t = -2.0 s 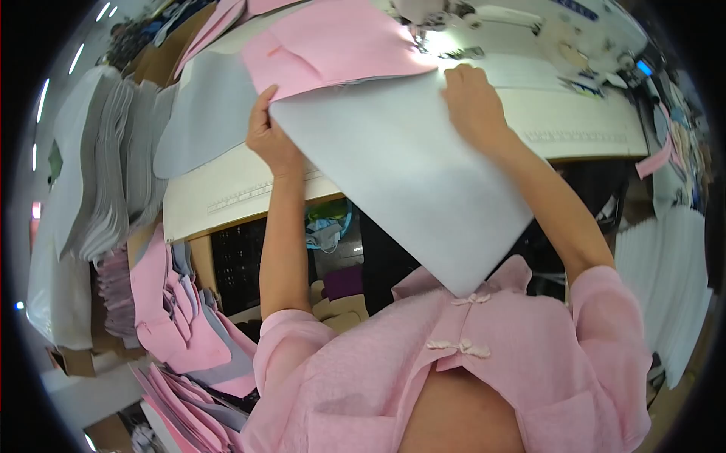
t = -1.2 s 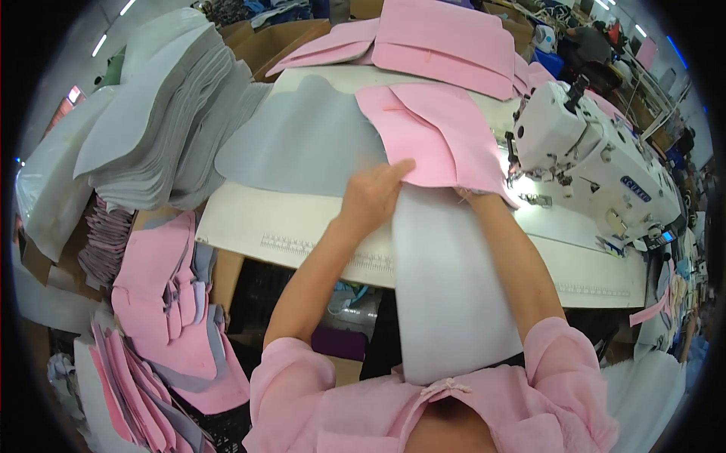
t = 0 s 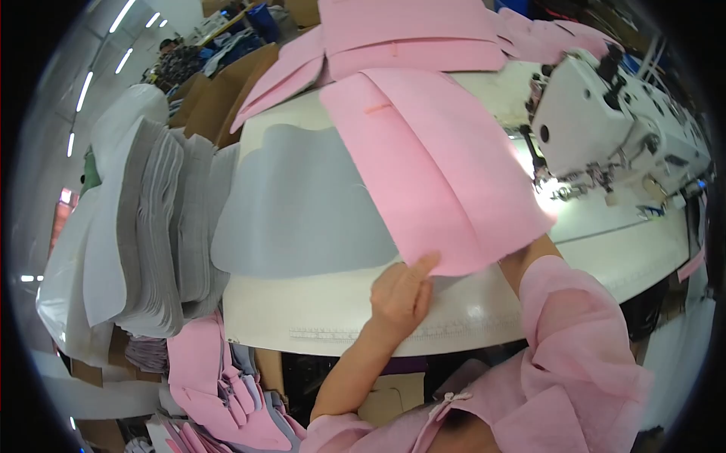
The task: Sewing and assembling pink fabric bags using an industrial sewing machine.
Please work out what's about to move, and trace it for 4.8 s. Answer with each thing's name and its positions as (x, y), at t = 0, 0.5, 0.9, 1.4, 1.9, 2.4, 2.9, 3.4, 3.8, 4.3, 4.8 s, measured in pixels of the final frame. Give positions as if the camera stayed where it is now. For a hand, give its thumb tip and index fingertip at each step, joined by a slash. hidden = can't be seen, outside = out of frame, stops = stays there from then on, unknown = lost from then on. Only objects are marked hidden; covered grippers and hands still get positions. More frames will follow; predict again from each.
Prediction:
pink zippered bag panel: (437, 170) (439, 186) (436, 172) (436, 172) (440, 168) (417, 173) (419, 172) (422, 167) (419, 151) (390, 185) (421, 183)
gray lining sheet: (301, 206) (301, 206) (301, 206) (301, 206) (301, 206) (301, 206) (301, 206) (301, 206) (301, 206) (301, 206) (300, 281)
left hand: (421, 276)/(433, 251) (429, 288)/(439, 266) (409, 246)/(418, 221) (373, 241)/(385, 222) (470, 229)/(490, 204) (494, 206)/(508, 197) (495, 209)/(508, 206) (500, 209)/(511, 204) (500, 197)/(504, 191) (498, 195)/(499, 187) (282, 248)/(261, 242)
right hand: (387, 128)/(384, 102) (403, 140)/(398, 113) (447, 236)/(442, 205) (440, 223)/(433, 212) (486, 269)/(490, 241) (520, 238)/(521, 215) (523, 238)/(518, 214) (528, 230)/(530, 214) (523, 214)/(524, 199) (527, 209)/(525, 197) (542, 207)/(538, 196)

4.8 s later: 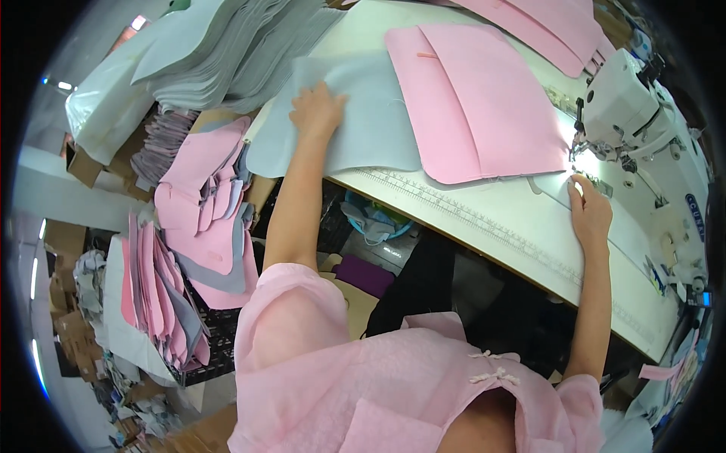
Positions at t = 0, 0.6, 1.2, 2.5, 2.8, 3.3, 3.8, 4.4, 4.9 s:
pink zippered bag panel: (482, 104) (483, 122) (449, 106) (466, 143) (462, 145) (459, 146) (454, 155) (457, 144) (465, 139)
gray lining sheet: (340, 119) (328, 109) stops
left hand: (340, 91)/(326, 80) (450, 65)/(471, 57) (538, 175)/(548, 160) (495, 179)/(528, 175) (494, 180)/(526, 175) (499, 187)/(527, 182) (510, 211)/(536, 207) (543, 188)/(555, 181) (544, 189)/(555, 188)
right hand: (571, 186)/(572, 176) (568, 184)/(569, 176) (558, 179)/(557, 167) (512, 234)/(531, 199) (510, 236)/(532, 201) (512, 237)/(535, 204) (520, 261)/(542, 216) (554, 228)/(565, 185) (552, 224)/(560, 187)

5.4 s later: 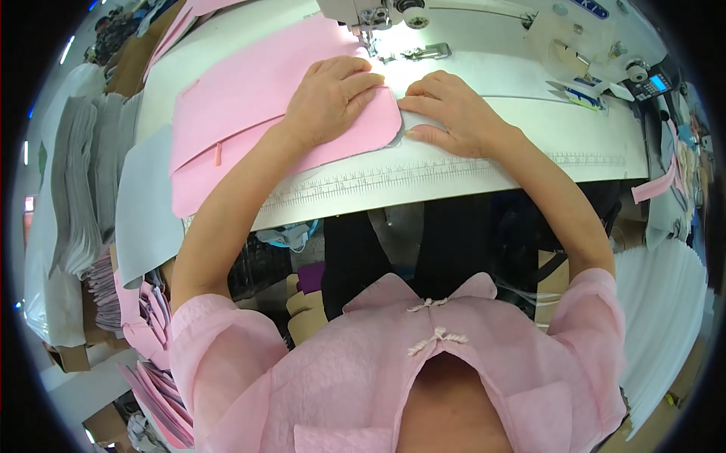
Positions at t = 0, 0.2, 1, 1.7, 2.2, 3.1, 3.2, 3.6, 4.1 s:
pink zippered bag panel: (278, 113) (277, 110) (282, 115) (279, 105) (267, 69) (251, 145) (268, 160) (319, 175) (345, 154)
left hand: (370, 91)/(376, 81) (376, 120)/(382, 96) (369, 142)/(395, 120) (367, 135)/(386, 116) (358, 81)/(365, 75) (360, 76)/(366, 69) (367, 75)/(371, 67) (378, 70)/(373, 72) (233, 130)/(195, 123)
right hand: (412, 130)/(402, 101) (416, 137)/(404, 108) (415, 114)/(405, 89) (412, 160)/(399, 108) (377, 110)/(377, 70) (388, 94)/(383, 72) (387, 96)/(381, 70) (399, 89)/(389, 70) (471, 189)/(459, 179)

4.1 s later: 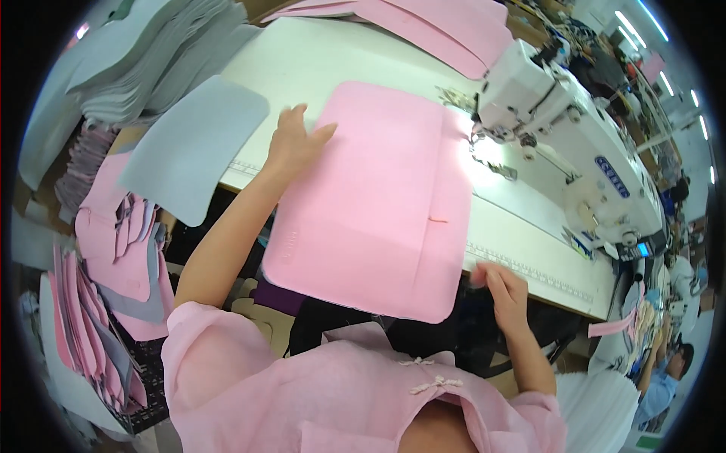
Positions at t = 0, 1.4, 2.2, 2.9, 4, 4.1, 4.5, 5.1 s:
pink zippered bag panel: (374, 204) (432, 19) (432, 19) (432, 19) (432, 19) (432, 19) (432, 19) hidden
gray lining sheet: (195, 147) (195, 147) (212, 170) (283, 129) (523, 212) (514, 205) (531, 179) (555, 199)
pink zippered bag panel: (104, 210) (102, 216) (124, 196) (44, 229) (88, 169) (89, 173) (144, 131) (300, 111)
left hand: (334, 124)/(306, 94) (114, 199)/(109, 210) (104, 238)/(106, 240) unknown
right hand: (485, 275)/(477, 266) (408, 124)/(405, 116) (251, 188)/(228, 162) (312, 122)/(327, 92) (567, 192)/(573, 180) (551, 182)/(560, 165) (518, 166)/(534, 150) (456, 151)/(473, 81)

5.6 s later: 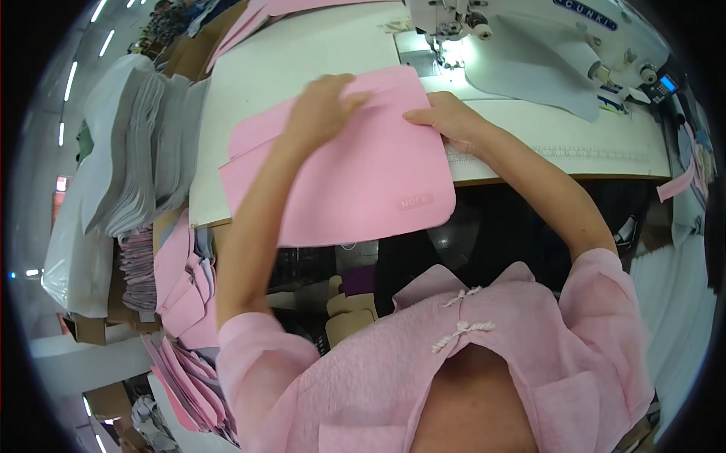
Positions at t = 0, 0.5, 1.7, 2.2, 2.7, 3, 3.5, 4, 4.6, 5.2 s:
pink zippered bag panel: (346, 159) (339, 167) (332, 156) (341, 161) (339, 158) (325, 151) (344, 161) (344, 165) (343, 169) (356, 134)
left hand: (363, 94)/(348, 80) (397, 98)/(385, 115) (392, 104)/(377, 112) (392, 105)/(376, 115) (394, 105)/(376, 116) (392, 105)/(376, 117) (405, 112)/(413, 106) (413, 118)/(415, 111) (418, 120)/(415, 109) (435, 83)/(428, 76)
right hand: (405, 110)/(399, 115) (431, 104)/(414, 100) (408, 165)/(416, 144) (418, 169)/(420, 132) (416, 173)/(407, 158) (415, 173)/(404, 154) (419, 186)/(422, 183) (425, 190)/(427, 184) (442, 185)/(431, 171) (460, 137)/(454, 131)

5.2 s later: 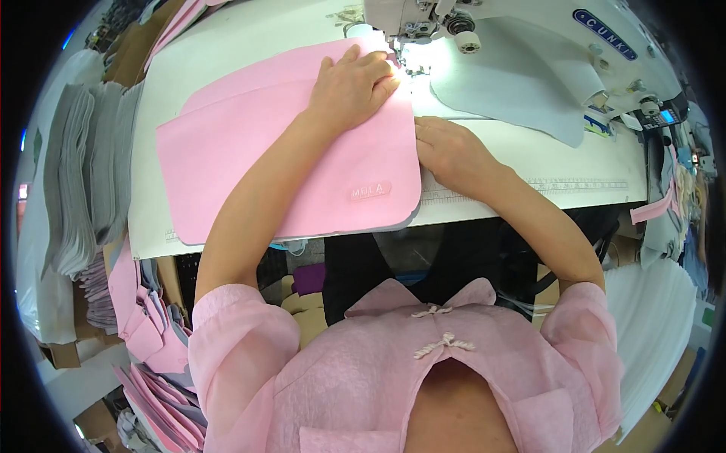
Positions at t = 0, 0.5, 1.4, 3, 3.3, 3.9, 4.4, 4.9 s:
pink zippered bag panel: (295, 147) (297, 134) (264, 125) (302, 204) (304, 203) (307, 208) (312, 210) (319, 211)
left hand: (392, 82)/(385, 72) (387, 68)/(382, 63) (362, 91)/(360, 69) (223, 95)/(224, 89) (231, 91)/(233, 87) (249, 100)/(245, 102) (253, 106)/(245, 106) (255, 107)/(244, 107)
right hand: (418, 152)/(411, 145) (418, 137)/(407, 128) (426, 135)/(412, 123) (289, 138)/(276, 114) (288, 139)/(276, 117) (286, 143)/(273, 121) (289, 143)/(271, 119) (288, 140)/(274, 114)

